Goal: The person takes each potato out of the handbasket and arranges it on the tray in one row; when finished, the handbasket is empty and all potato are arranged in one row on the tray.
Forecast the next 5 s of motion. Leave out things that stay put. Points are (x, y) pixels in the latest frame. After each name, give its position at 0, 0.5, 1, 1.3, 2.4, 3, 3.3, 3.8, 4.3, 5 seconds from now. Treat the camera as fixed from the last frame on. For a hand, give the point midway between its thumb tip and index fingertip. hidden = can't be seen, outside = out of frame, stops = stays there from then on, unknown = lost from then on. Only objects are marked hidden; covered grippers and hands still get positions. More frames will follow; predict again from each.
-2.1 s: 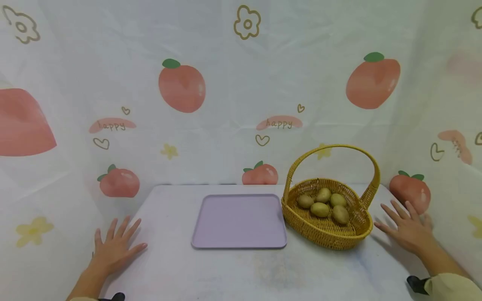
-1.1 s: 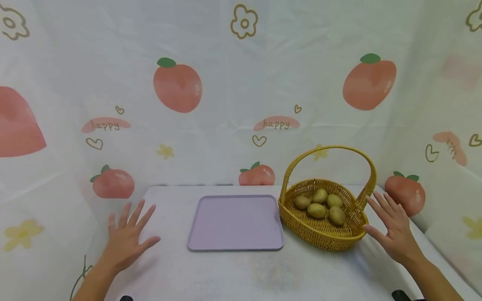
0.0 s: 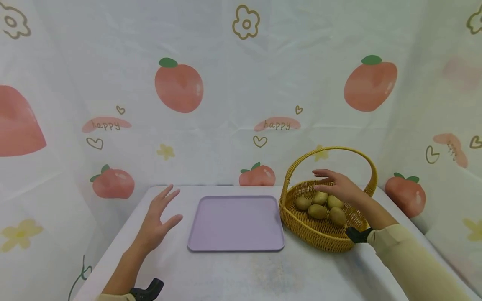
small brown potato: (303, 203) (303, 203) (300, 203) (300, 203) (301, 201) (303, 193) (297, 198) (261, 209) (229, 218) (204, 226)
left hand: (176, 205) (187, 221) (188, 234) (188, 238) stops
right hand: (313, 180) (301, 191) (298, 203) (298, 205) (296, 202) (297, 197) (289, 200) (254, 212) (223, 221) (198, 229)

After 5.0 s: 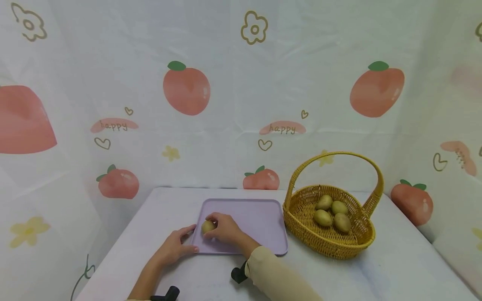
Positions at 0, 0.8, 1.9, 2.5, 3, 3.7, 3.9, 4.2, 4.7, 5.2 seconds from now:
small yellow potato: (324, 203) (324, 203) (324, 203) (324, 203) (324, 203) (320, 203) (315, 204) (313, 204) (318, 198) (313, 203)
right hand: (202, 230) (207, 232) (261, 213) (293, 204) (308, 190) (313, 201) (310, 205) (309, 205) (311, 199) (304, 202)

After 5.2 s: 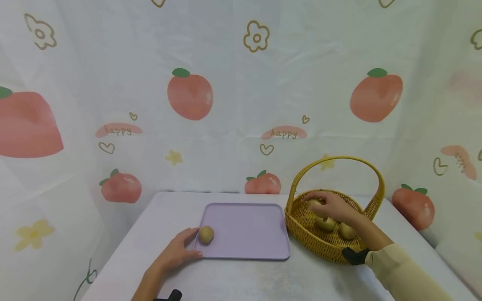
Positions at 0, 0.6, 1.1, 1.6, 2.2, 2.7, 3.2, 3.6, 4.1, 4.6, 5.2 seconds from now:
small yellow potato: (315, 207) (302, 221) (278, 230) (252, 229) (230, 228) (221, 232) (225, 233) (221, 234) stops
right hand: (307, 205) (295, 223) (273, 233) (246, 232) (223, 229) (214, 233) (218, 237) (213, 237) (214, 237) (213, 237) (222, 232)

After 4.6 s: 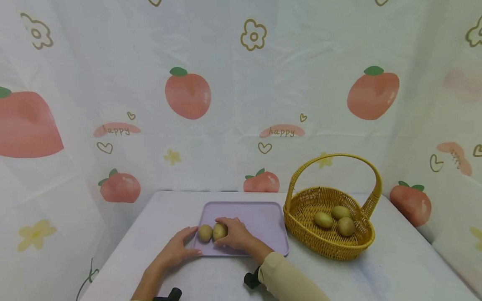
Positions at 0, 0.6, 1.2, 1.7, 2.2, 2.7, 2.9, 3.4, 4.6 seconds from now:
small yellow potato: (323, 220) (323, 220) (323, 220) (323, 220) (323, 220) (323, 220) (323, 219) (322, 219) (275, 214)
right hand: (212, 235) (221, 231) (256, 219) (283, 204) (301, 198) (311, 211) (315, 217) (317, 220) (270, 215)

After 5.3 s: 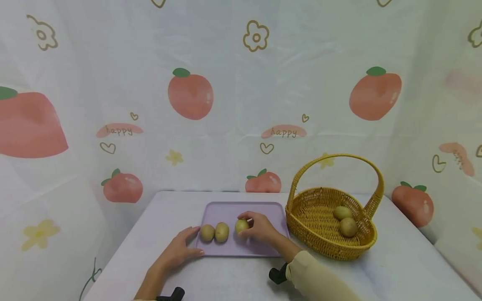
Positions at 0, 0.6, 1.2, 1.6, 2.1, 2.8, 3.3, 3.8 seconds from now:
right hand: (236, 229) (230, 230) (238, 230) (256, 220) (291, 204) (321, 197) (328, 206) (332, 216)

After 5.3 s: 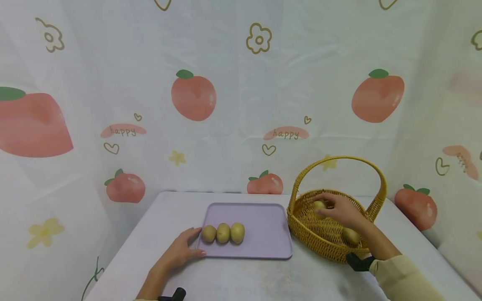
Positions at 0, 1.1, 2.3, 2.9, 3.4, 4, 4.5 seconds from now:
small yellow potato: (320, 208) (268, 232) (251, 232) stops
right hand: (313, 207) (260, 232) (246, 235) (248, 231) (264, 224) (295, 217) (318, 220)

